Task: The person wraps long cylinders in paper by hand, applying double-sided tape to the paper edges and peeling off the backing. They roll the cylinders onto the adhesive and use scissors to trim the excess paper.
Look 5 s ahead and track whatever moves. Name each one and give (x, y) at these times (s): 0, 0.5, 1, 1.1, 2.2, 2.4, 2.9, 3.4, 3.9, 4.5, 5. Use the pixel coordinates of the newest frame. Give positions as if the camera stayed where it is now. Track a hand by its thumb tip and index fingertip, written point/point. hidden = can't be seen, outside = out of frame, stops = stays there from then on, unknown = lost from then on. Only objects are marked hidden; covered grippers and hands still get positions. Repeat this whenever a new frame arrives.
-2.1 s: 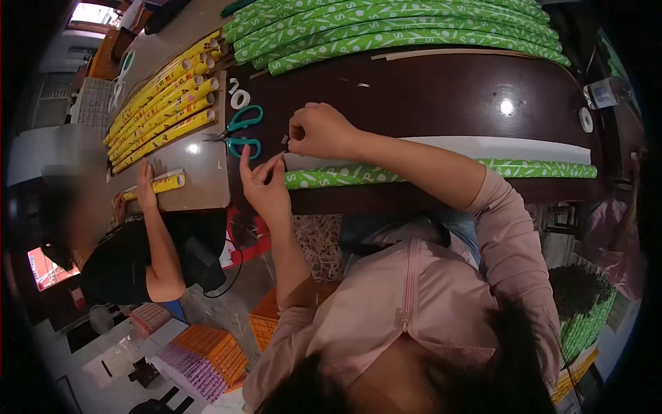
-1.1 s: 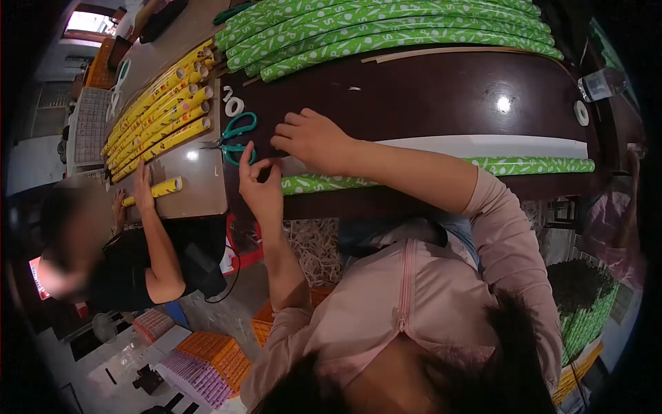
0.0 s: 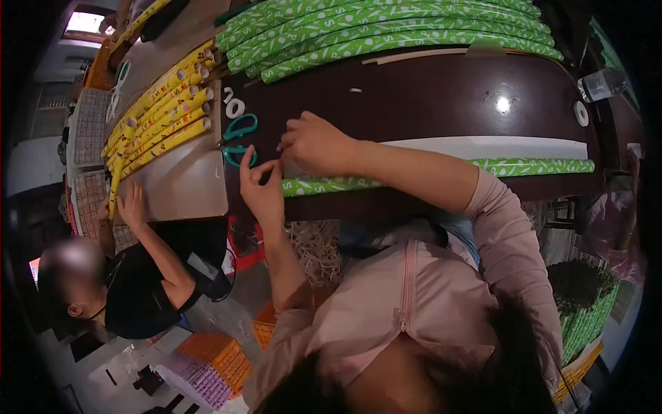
green patterned paper-wrapped tube: (370, 183) (370, 183) (370, 183) (370, 183) (453, 172) (469, 170) (470, 170) (498, 171) (504, 169) stops
white tape backing strip: hidden hidden hidden hidden (524, 144) (533, 147) (549, 174) (566, 192) (573, 192) (616, 155) (608, 207)
left hand: (278, 165)/(251, 148) (330, 122)/(315, 101) (320, 113)/(311, 93) (302, 139)/(294, 120) (296, 196)/(300, 176) (290, 195)/(297, 175) (273, 199)/(277, 180) (316, 203)/(321, 174) (482, 180)/(492, 157) (479, 178)/(488, 158) (470, 181)/(480, 160)
right hand: (297, 164)/(290, 163) (295, 172)/(296, 164) (290, 171)/(291, 163) (296, 171)/(292, 160) (585, 152)/(585, 150) (610, 168)/(610, 164) (560, 173)/(567, 152) (500, 180)/(505, 155) (518, 169)/(519, 153) (635, 161)/(634, 160) (630, 230)/(631, 224)

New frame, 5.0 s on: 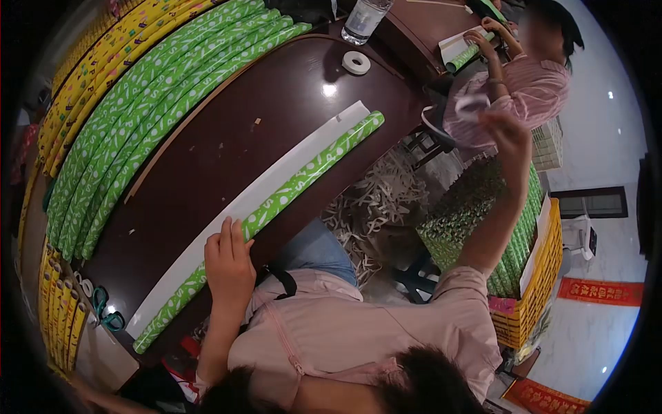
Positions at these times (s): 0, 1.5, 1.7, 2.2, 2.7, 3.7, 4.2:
right hand: (483, 123)/(480, 116) (343, 131)/(329, 129) (343, 130)/(331, 130) (338, 138)/(324, 134) (337, 146)/(324, 135) (316, 164)/(313, 133) (313, 170)/(311, 143)

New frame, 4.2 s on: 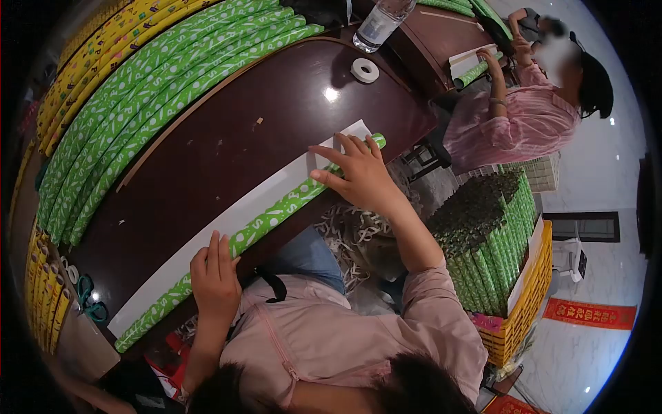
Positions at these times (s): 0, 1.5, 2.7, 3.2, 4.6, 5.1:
right hand: (313, 177)/(313, 149) (354, 174)/(344, 157) (352, 141)/(354, 136) (349, 144)/(351, 139) stops

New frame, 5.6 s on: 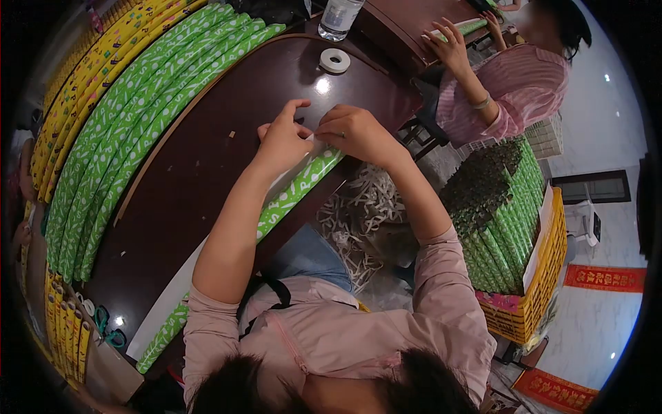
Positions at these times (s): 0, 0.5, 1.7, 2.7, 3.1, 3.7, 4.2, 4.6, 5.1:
left hand: (308, 149)/(307, 105) (308, 147)/(305, 104) (311, 147)/(301, 100) (307, 148)/(310, 111) (307, 146)/(316, 118) (308, 145)/(321, 125) (308, 145)/(323, 127) (307, 146)/(320, 126) (310, 144)/(308, 108)
right hand: (326, 140)/(320, 133) (327, 139)/(320, 131) (325, 143)/(319, 133) (435, 121)/(439, 120) (352, 106)/(342, 95) (350, 113)/(339, 113) (349, 116)/(343, 110) (347, 119)/(345, 114) (327, 137)/(317, 128)

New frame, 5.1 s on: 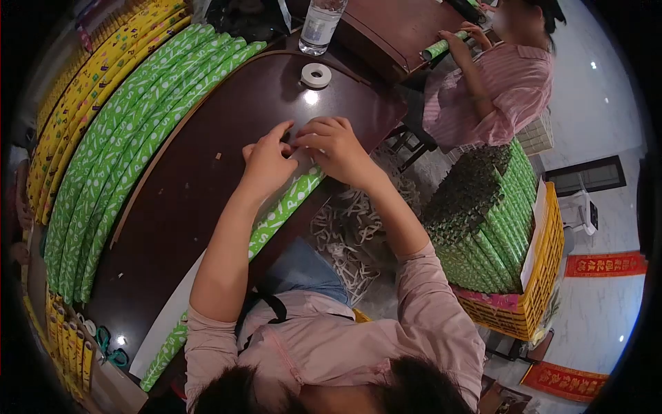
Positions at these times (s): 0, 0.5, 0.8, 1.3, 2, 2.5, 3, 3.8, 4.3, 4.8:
green patterned paper-wrapped tube: (260, 236) (259, 237) (259, 237) (257, 236) (193, 302) (204, 273) (202, 285) (222, 260) (223, 254) (196, 294)
long brown cardboard strip: (164, 148) (164, 148) (164, 148) (164, 148) (164, 148) (164, 148) (172, 138) (170, 146) (595, 67) (225, 15)
left hand: (295, 162)/(291, 125) (297, 161)/(292, 125) (299, 161)/(293, 124) (292, 151)/(287, 121) (260, 148)/(254, 117) (175, 331)/(154, 320) (180, 336)/(158, 325) (181, 335)/(162, 330) stops
right hand: (310, 154)/(300, 145) (305, 154)/(300, 147) (309, 156)/(299, 149) (323, 148)/(308, 131) (294, 207)/(282, 190) (310, 175)/(298, 156) (142, 208)/(133, 201) (91, 44)/(96, 21) (588, 140)/(587, 133) (253, 204)/(240, 192)

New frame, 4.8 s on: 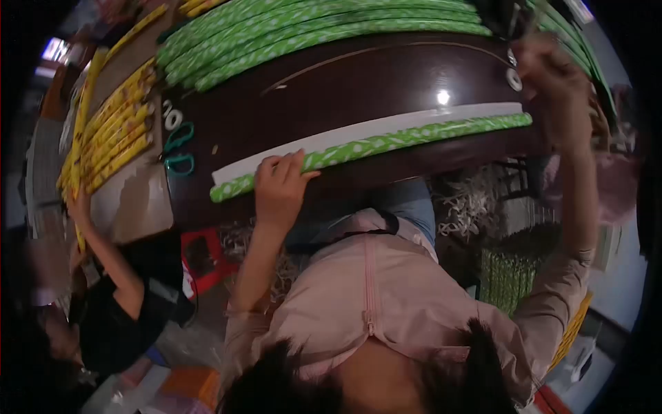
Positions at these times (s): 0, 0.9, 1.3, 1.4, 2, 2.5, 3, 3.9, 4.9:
green patterned paper-wrapped tube: (372, 145) (322, 156) (331, 158) (330, 161) (345, 149) (342, 148) (323, 162) (329, 160) (330, 162)
long brown cardboard strip: (537, 19) (316, 163) (317, 184) (319, 186) (321, 189) (321, 188) (346, 164) (341, 173) (341, 175)
left hand: (311, 174)/(303, 153) (244, 190)/(229, 176) (222, 185)/(215, 175) (222, 185)/(215, 175) (215, 182)/(210, 169) (241, 198)/(236, 176) stops
right hand: (546, 104)/(543, 95) (249, 146)/(257, 148) (264, 184)/(264, 176) (264, 186)/(264, 177) (259, 184)/(254, 175) (261, 184)/(256, 174) (246, 169)/(253, 164) (250, 171)/(256, 166) (253, 170)/(258, 166)

